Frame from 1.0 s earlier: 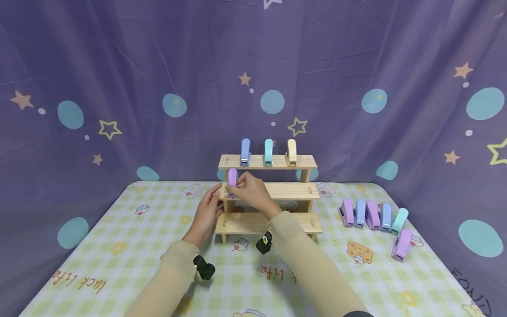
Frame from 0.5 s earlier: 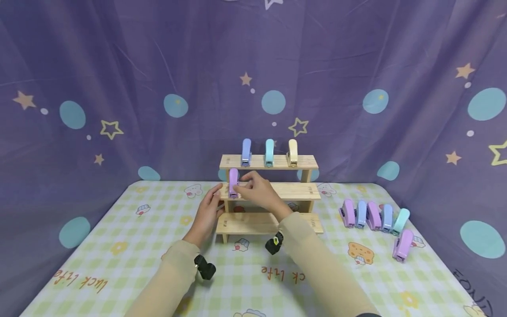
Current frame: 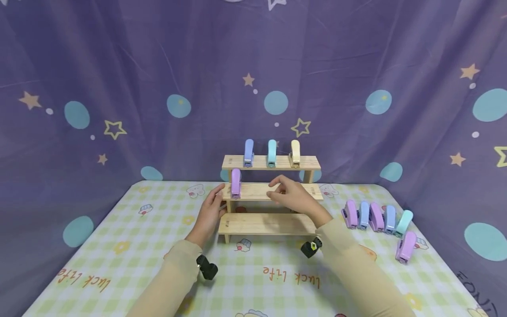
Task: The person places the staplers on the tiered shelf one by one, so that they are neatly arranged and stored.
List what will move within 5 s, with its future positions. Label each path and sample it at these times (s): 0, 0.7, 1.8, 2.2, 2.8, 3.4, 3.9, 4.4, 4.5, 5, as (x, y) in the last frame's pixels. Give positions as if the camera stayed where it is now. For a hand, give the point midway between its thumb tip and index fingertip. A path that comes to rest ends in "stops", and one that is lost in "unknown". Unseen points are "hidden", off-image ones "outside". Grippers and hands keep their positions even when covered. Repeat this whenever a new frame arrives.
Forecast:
purple stapler: (350, 213) (350, 213) (347, 213) (346, 216) (346, 218) (345, 202) (326, 190) (296, 187) (289, 188) (265, 185)
right hand: (262, 190) (321, 196) (345, 215) (341, 220) (341, 221) (339, 205) (322, 195) (291, 192) (285, 191) (261, 188)

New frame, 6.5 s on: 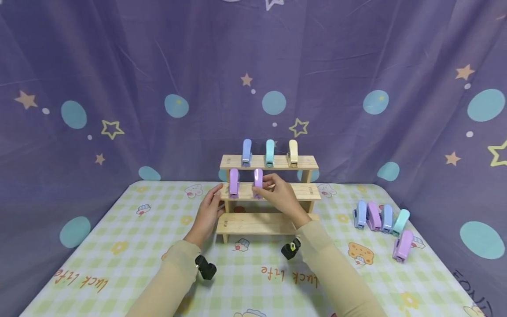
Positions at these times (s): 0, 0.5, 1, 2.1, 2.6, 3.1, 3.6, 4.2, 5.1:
purple stapler: (402, 246) (402, 246) (402, 246) (402, 246) (402, 246) (403, 247) (403, 246) (403, 246) (387, 222)
right hand: (252, 185) (251, 185) (252, 183) (330, 199) (379, 216) (404, 234) (399, 239) (397, 245) (380, 223)

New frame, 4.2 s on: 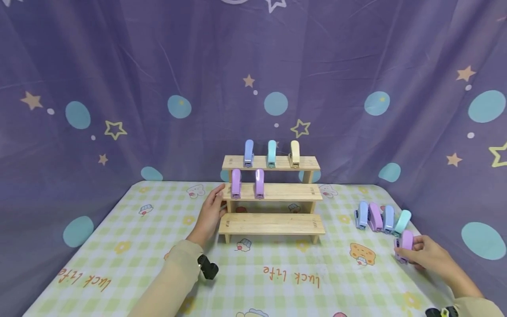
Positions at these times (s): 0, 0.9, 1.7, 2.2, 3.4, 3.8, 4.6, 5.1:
purple stapler: (405, 246) (389, 222) (338, 195) (302, 186) (282, 184) stops
right hand: (398, 245) (381, 223) (331, 199) (296, 188) (275, 183) (275, 183) (298, 188) (328, 198)

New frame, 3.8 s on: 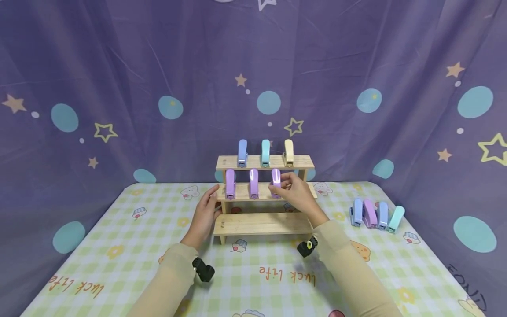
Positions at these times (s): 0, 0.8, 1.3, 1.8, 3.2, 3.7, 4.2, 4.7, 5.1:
blue stapler: (356, 212) (356, 212) (356, 212) (356, 212) (355, 212) (352, 214) (347, 212) (341, 201) (334, 188)
right hand: (269, 182) (292, 187) (323, 196) (344, 204) (348, 215) (346, 215) (343, 213) (335, 202) (328, 191)

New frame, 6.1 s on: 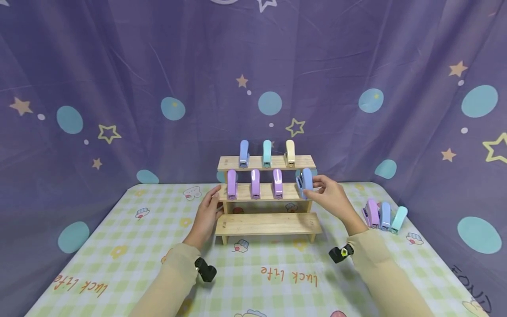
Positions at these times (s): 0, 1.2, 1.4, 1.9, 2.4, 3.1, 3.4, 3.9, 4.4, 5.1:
right hand: (301, 185) (294, 184) (295, 183) (308, 187) (333, 190) (366, 202) (368, 206) (367, 210) (361, 214) (358, 218)

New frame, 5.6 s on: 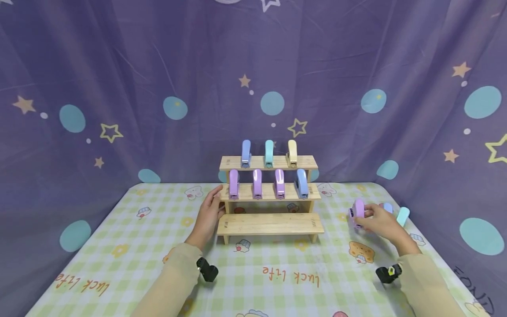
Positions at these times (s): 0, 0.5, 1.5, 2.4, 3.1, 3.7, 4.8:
purple stapler: (357, 214) (345, 210) (298, 218) (253, 220) (245, 217) stops
right hand: (352, 214) (340, 211) (294, 222) (248, 223) (239, 221) (238, 219) (249, 216)

